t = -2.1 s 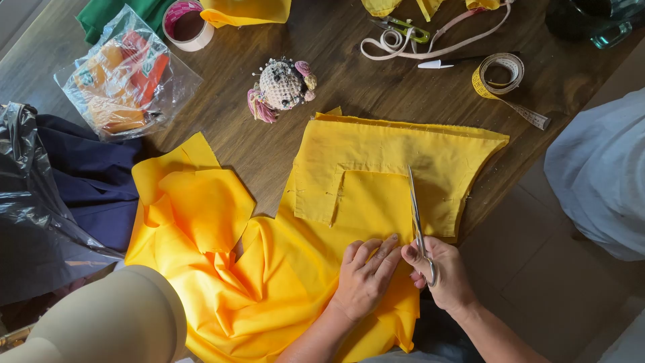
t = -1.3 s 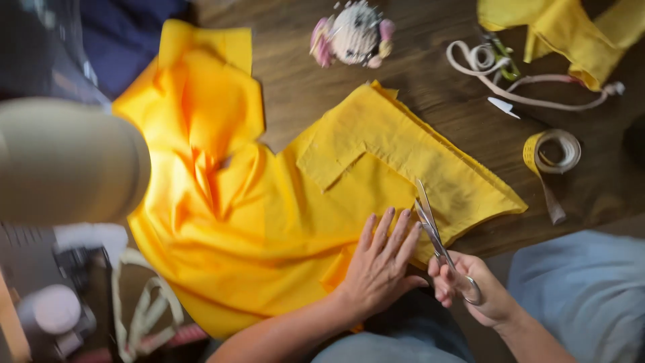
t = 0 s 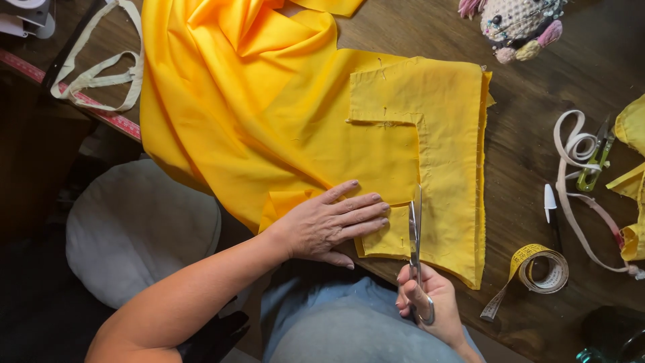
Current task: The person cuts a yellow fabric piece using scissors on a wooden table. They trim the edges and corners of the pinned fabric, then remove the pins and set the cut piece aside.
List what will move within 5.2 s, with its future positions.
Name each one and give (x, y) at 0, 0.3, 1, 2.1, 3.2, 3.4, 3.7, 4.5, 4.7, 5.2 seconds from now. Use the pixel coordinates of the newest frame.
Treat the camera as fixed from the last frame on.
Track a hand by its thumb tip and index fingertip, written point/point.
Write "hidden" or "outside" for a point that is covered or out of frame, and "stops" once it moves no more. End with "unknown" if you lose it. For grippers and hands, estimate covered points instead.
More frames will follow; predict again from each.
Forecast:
metal scissors: (415, 258) (411, 255) (416, 255) (413, 252) (386, 231) (385, 222) (382, 221) (411, 242) stops
yellow fabric with pinned pattern: (317, 136) (316, 132) (316, 134) (316, 136) (303, 104) (300, 106) (301, 102) (306, 115) (311, 124) (312, 133)
left hand: (355, 270)/(386, 221) (355, 268)/(387, 221) (364, 276)/(390, 216) (394, 258)/(397, 196) (357, 237)/(385, 186) (357, 224)/(385, 188) (357, 222)/(385, 187) (397, 246)/(406, 200) (402, 248)/(400, 198) (404, 249)/(399, 196)
right hand: (410, 284)/(401, 281) (401, 281)/(394, 278) (400, 281)/(406, 283) (398, 281)/(403, 276) (369, 252)/(354, 245) (362, 235)/(347, 237) (360, 232)/(344, 243) (394, 268)/(400, 271) (401, 269)/(402, 270) (407, 269)/(404, 268)

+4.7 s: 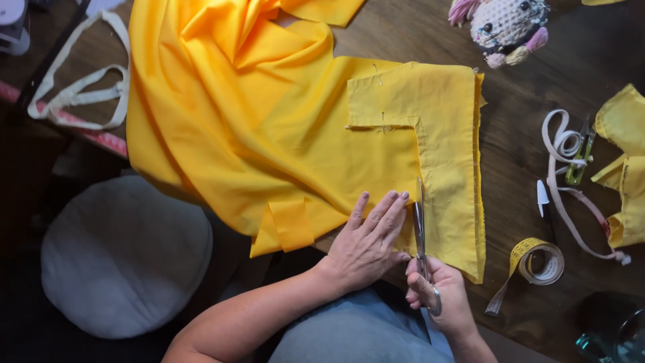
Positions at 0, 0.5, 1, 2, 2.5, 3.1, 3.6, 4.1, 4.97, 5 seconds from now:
metal scissors: (420, 248) (422, 250) (424, 245) (425, 225) (425, 215) (425, 209) (521, 214) (513, 152) stops
yellow fabric with pinned pattern: (312, 136) (314, 144) (311, 142) (311, 138) (313, 137) (312, 137) (312, 144) (312, 150) (314, 166) (315, 169)
left hand: (409, 253)/(405, 205) (411, 254)/(403, 203) (411, 255)/(403, 203) (413, 255)/(404, 202) (412, 254)/(405, 202) (414, 255)/(405, 203) (396, 253)/(388, 202) (345, 199)/(352, 194) (360, 279)/(380, 271) (359, 279)/(379, 272)
right hand: (409, 274)/(408, 275) (416, 274)/(410, 273) (418, 272)/(414, 269) (410, 256)/(421, 257) (413, 246)/(420, 245) (410, 239)/(419, 240) (490, 252)/(509, 231) (479, 220)/(485, 197) (433, 318)/(430, 288) (436, 317)/(430, 290)

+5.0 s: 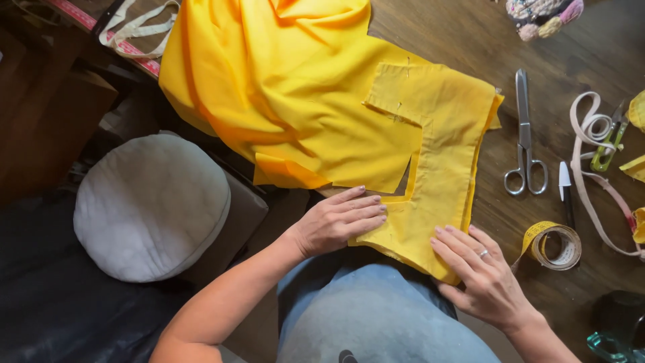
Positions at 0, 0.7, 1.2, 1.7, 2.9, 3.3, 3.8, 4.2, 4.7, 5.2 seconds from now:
yellow fabric with pinned pattern: (338, 113) (331, 83) (322, 72) (316, 71) (315, 86) (315, 78) stops
left hand: (364, 222)/(384, 220) (388, 115)/(361, 126) (392, 81)/(379, 84) (392, 79)/(379, 52) (382, 167)/(400, 129) (383, 167)/(403, 130) (407, 135)/(410, 103) (399, 132)/(396, 119) (390, 130)/(378, 109) (388, 119)/(387, 101)
right hand: (436, 275)/(433, 242) (482, 107)/(491, 93) (498, 79)/(505, 75) (481, 84)/(509, 67) (429, 174)/(437, 152) (493, 128)/(524, 117) (454, 150)/(465, 133) (462, 131)/(475, 127) (472, 151)/(476, 142) (470, 119)/(479, 119)

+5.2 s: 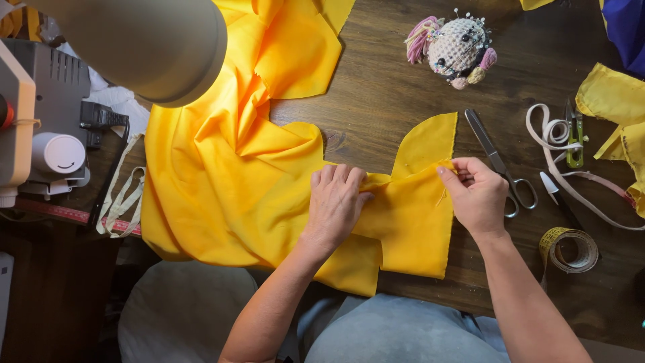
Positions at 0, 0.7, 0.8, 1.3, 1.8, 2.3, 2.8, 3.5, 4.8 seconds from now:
left hand: (368, 194)/(362, 181) (435, 244)/(427, 187) (434, 247)/(428, 187) (426, 241)/(428, 187) (355, 198)/(340, 170) (350, 186)/(340, 189) (343, 193)/(331, 176) (376, 230)/(377, 192) (413, 231)/(428, 192)
right hand: (441, 168)/(448, 165) (444, 160)/(453, 161) (445, 162)/(459, 162) (401, 217)/(427, 176) (371, 224)/(385, 184) (367, 228)/(381, 184) (364, 232)/(381, 184) (377, 224)/(388, 184) (458, 197)/(468, 177)

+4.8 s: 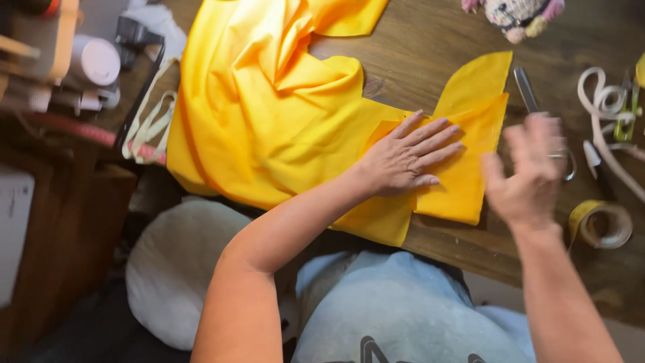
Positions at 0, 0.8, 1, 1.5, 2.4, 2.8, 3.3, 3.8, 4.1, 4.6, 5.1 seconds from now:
metal scissors: (530, 103) (472, 252) (425, 282) (405, 262) (401, 246) (402, 248) (403, 246) (404, 234) (405, 234) (404, 232) (407, 225)
yellow fabric with pinned pattern: (317, 126) (317, 125) (314, 124) (309, 117) stops
left hand: (440, 184)/(461, 145) (427, 204)/(458, 148) (434, 186)/(457, 147) (417, 166)/(448, 152) (414, 163)/(444, 148) (414, 162)/(444, 148) (414, 163)/(444, 148) (414, 158)/(445, 140) (413, 158)/(445, 140) (408, 161)/(446, 137) (408, 162)/(445, 131)
right hand: (493, 153)/(507, 133) (458, 288)/(482, 263) (415, 323)/(426, 295) (390, 296)/(391, 277) (386, 270)/(391, 268) (385, 269)/(392, 268) (383, 269)/(392, 272) (391, 257)/(397, 259) (390, 257)/(398, 261) (391, 258)/(398, 258) (394, 250)/(399, 255)

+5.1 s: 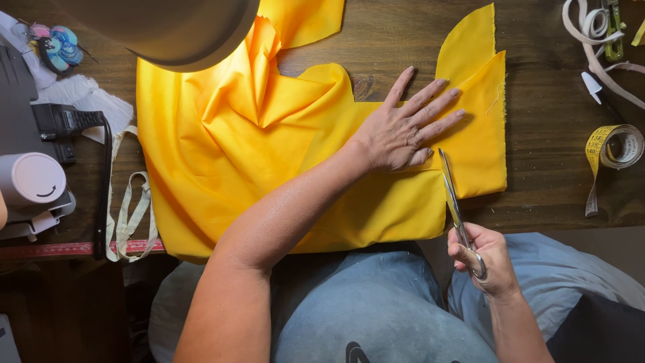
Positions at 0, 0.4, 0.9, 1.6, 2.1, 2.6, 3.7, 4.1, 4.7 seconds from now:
metal scissors: (458, 220) (463, 217) (477, 217) (557, 226) (536, 158) (515, 178) (494, 160) (494, 158) (495, 153)
yellow fabric with pinned pattern: (310, 141) (312, 144) (327, 179) (323, 150) (340, 163) (342, 162) (330, 164) stops
left hand: (432, 154)/(466, 112) (432, 154)/(467, 112) (401, 184)/(445, 145) (411, 180)/(418, 147) (419, 168)/(411, 172) (465, 210)/(437, 186) (418, 184)/(396, 152) (436, 198)/(396, 153) (436, 202)/(397, 153)
right hand: (450, 247)/(451, 246) (458, 245)/(459, 247) (474, 249)/(477, 245) (593, 268)/(583, 248) (557, 196)/(559, 188) (555, 204)/(545, 199) (539, 179)/(527, 177) (540, 176)/(528, 170) (546, 170)/(527, 160)

